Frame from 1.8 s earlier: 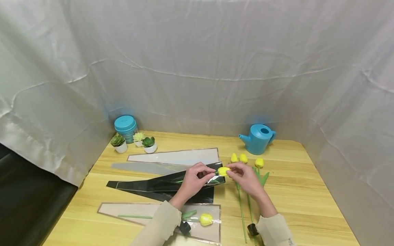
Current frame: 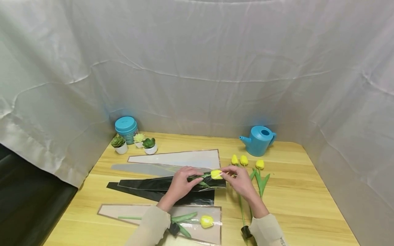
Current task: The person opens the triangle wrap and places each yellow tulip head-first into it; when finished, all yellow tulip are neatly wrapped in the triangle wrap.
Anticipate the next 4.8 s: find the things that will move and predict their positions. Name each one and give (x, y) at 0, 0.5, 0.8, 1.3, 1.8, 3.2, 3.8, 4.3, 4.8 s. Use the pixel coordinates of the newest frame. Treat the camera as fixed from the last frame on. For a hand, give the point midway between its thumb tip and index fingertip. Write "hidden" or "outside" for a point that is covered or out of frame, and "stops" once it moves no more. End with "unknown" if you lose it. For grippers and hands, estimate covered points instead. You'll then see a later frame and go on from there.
left hand: (205, 177) (205, 175) (203, 174) (201, 171) (202, 175) (210, 197) (209, 198) (210, 196) (209, 194)
right hand: (220, 172) (220, 173) (220, 172) (224, 172) (250, 176) (264, 199) (260, 199) stops

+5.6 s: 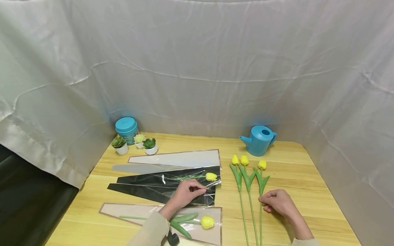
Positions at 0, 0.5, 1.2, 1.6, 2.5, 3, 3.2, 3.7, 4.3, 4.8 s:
yellow tulip: (261, 193) (262, 193) (267, 188) (269, 180) (268, 174) (259, 174) (256, 176) (247, 180) (236, 183) (227, 185)
black triangle wrap: (165, 193) (166, 191) (167, 191) (168, 189) (169, 190) (169, 190) (170, 190) (171, 190) (173, 192) (174, 193)
left hand: (207, 190) (207, 188) (205, 186) (205, 184) (207, 185) (208, 186) (209, 186) (210, 185) (213, 186) (216, 186)
right hand: (261, 200) (261, 201) (266, 193) (267, 182) (264, 177) (255, 175) (251, 178) (243, 182) (231, 186) (223, 188)

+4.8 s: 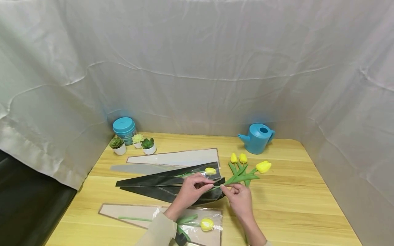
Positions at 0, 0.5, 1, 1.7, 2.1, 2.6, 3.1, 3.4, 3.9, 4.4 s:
yellow tulip: (227, 183) (224, 184) (225, 199) (225, 199) (225, 198) (224, 199) (222, 193) (219, 192) (215, 191) (211, 192)
right hand: (222, 186) (220, 188) (229, 185) (253, 191) (250, 196) (251, 196) (252, 191) (249, 190) (243, 191) (236, 191)

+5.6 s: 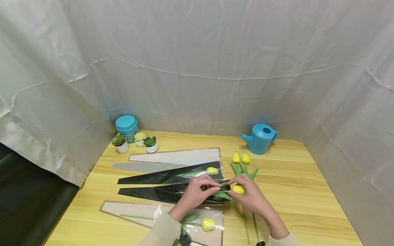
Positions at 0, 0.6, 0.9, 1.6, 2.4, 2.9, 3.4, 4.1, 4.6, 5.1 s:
yellow tulip: (207, 192) (206, 192) (205, 191) (198, 192) (199, 190) (200, 191) (199, 191) (194, 193) (193, 193) (188, 193)
left hand: (221, 188) (221, 187) (221, 187) (223, 188) (213, 187) (213, 189) (214, 187) (215, 186) (213, 186) (209, 187)
right hand: (228, 188) (238, 185) (237, 186) (229, 188) (231, 185) (232, 185) (231, 186) (226, 187) (227, 187) (235, 184)

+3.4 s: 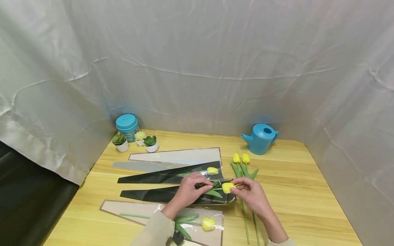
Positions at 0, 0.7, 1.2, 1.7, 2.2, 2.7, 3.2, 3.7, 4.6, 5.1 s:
yellow tulip: (186, 175) (186, 175) (186, 175) (186, 175) (186, 175) (186, 175) (186, 175) (187, 177) (189, 183) (190, 185)
black triangle wrap: (171, 176) (171, 176) (171, 176) (171, 176) (171, 176) (171, 176) (171, 176) (172, 179) (173, 185) (173, 188)
yellow tulip: (199, 191) (194, 193) (193, 193) (188, 194) (186, 195) stops
left hand: (214, 187) (215, 186) (214, 186) (209, 187) (210, 191) (198, 174) (191, 165) (191, 167) (202, 174) (210, 174)
right hand: (232, 186) (226, 187) (227, 187) (235, 185) (248, 184) (253, 187) (254, 192) (253, 193) stops

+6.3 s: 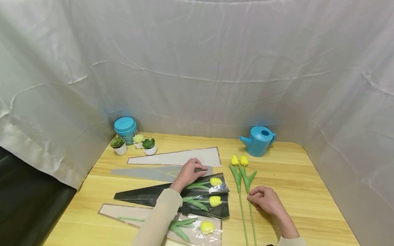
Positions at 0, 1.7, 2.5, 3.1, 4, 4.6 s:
left hand: (208, 171) (210, 172) (206, 166) (203, 159) (206, 167) (208, 168)

